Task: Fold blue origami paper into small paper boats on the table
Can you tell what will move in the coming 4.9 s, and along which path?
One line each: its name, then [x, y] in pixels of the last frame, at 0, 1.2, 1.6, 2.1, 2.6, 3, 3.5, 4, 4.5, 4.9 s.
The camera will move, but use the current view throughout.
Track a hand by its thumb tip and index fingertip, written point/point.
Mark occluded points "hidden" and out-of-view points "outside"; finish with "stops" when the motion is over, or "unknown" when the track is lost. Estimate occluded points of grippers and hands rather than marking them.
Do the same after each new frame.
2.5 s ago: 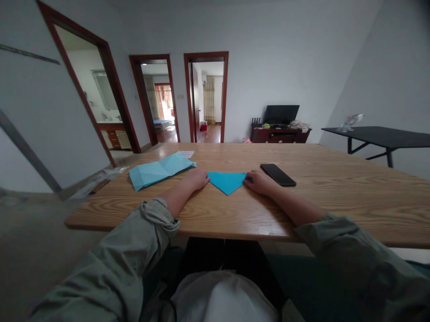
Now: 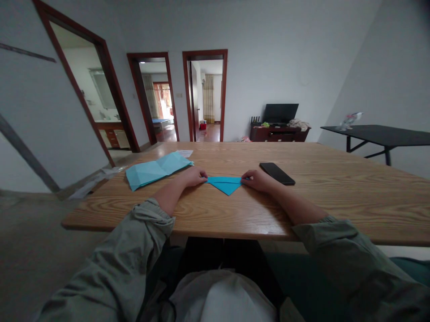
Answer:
bright blue folded origami paper: [226, 184] [229, 173] [226, 173] stops
left hand: [207, 180]/[207, 179] [210, 167]/[209, 163] [207, 174]/[209, 173] [209, 180]/[208, 172] [208, 180]/[208, 180] [208, 180]/[208, 181] [219, 188]/[216, 177] [218, 182]/[212, 172] [217, 181]/[210, 171] [210, 178]/[210, 173]
right hand: [242, 181]/[241, 181] [245, 169]/[247, 168] [247, 174]/[245, 173] [244, 181]/[247, 173] [244, 182]/[247, 180] [243, 183]/[244, 183] [235, 187]/[235, 176] [233, 185]/[235, 173] [235, 184]/[237, 174] [241, 182]/[238, 177]

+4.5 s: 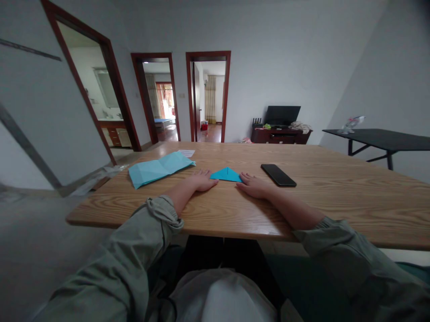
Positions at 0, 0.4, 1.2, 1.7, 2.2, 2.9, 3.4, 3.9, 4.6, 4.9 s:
left hand: [219, 181]/[212, 171] [212, 178]/[212, 173] [212, 178]/[207, 179] [209, 176]/[203, 177] [207, 179]/[208, 172] [211, 179]/[213, 177] [213, 179]/[215, 173] [212, 174]/[213, 173] stops
right hand: [237, 184]/[238, 175] [242, 182]/[239, 177] [243, 182]/[247, 183] [246, 183]/[250, 182] [246, 184]/[249, 179] [241, 183]/[242, 179] [242, 179]/[241, 178] [243, 183]/[241, 178] [245, 176]/[245, 176] [246, 174]/[246, 175]

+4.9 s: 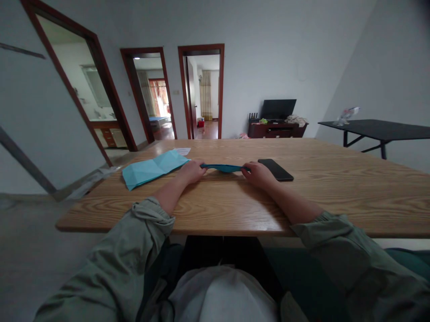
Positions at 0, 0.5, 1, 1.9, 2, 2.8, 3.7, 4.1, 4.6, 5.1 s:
bright blue folded origami paper: [225, 168] [224, 166] [223, 162] [224, 160] stops
left hand: [207, 169]/[207, 169] [208, 165]/[205, 167] [207, 160]/[200, 163] [206, 159]/[201, 161] [207, 159]/[203, 163] [207, 164]/[206, 165] [205, 158]/[203, 162] stops
right hand: [242, 170]/[243, 171] [243, 170]/[244, 171] [243, 164]/[246, 169] [244, 164]/[246, 167] [244, 162]/[247, 167] [250, 157]/[253, 160] [244, 164]/[245, 160] [246, 164]/[246, 160] [245, 165]/[244, 162] [245, 171]/[243, 167]

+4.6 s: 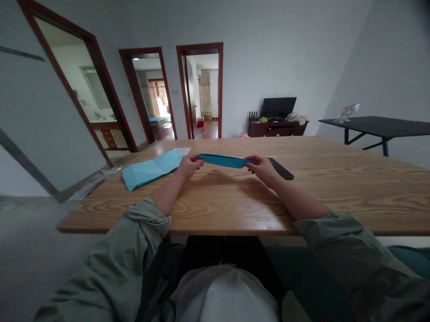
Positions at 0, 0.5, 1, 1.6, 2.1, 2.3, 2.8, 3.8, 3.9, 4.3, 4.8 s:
bright blue folded origami paper: [223, 160] [224, 157] [224, 160] [224, 170] stops
left hand: [206, 160]/[204, 160] [204, 158]/[204, 160] [207, 166]/[205, 162] [208, 177]/[207, 174] [208, 179]/[207, 173] [210, 180]/[212, 172] [208, 181]/[207, 178] stops
right hand: [245, 164]/[244, 160] [245, 169]/[243, 165] [244, 168]/[242, 164] [242, 176]/[239, 172] [242, 177]/[239, 171] [242, 177]/[239, 173] [241, 179]/[241, 177] stops

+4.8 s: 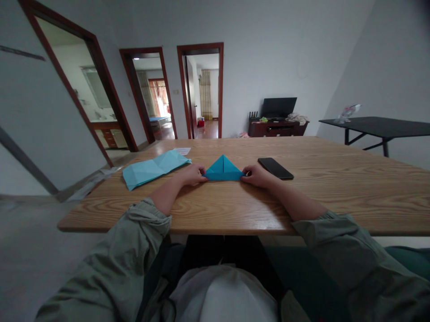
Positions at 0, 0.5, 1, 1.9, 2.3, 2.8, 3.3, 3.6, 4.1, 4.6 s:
bright blue folded origami paper: [223, 170] [222, 172] [222, 177] [222, 178] [222, 176] [223, 175] [222, 173] [222, 172] [228, 166] [232, 145]
left hand: [207, 180]/[205, 177] [209, 177]/[202, 180] [208, 178]/[198, 182] [208, 184]/[199, 185] [211, 176]/[209, 170] [227, 182]/[219, 170] [223, 184]/[220, 170] [221, 178]/[219, 168] [218, 168]/[218, 166] [226, 157]/[225, 148]
right hand: [241, 179]/[242, 178] [240, 174]/[243, 178] [239, 178]/[245, 180] [239, 182]/[249, 184] [238, 175]/[240, 170] [227, 182]/[228, 170] [223, 180]/[228, 168] [223, 179]/[225, 170] [233, 164]/[245, 147] unknown

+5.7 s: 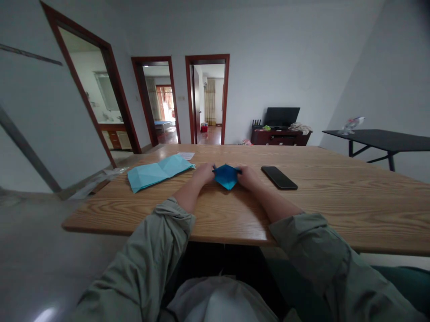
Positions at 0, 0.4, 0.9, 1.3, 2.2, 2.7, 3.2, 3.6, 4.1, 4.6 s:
bright blue folded origami paper: [226, 176] [229, 182] [229, 183] [228, 183] [228, 184] [227, 183] [229, 183] [230, 182] [230, 185] [231, 187]
left hand: [215, 173]/[217, 171] [220, 183]/[226, 177] [231, 187]/[232, 179] [229, 190]/[224, 175] [221, 190]/[227, 182] [218, 183]/[223, 175] [222, 181]/[220, 185] [220, 179]/[223, 174] [225, 183]/[225, 180] [227, 186]/[228, 181]

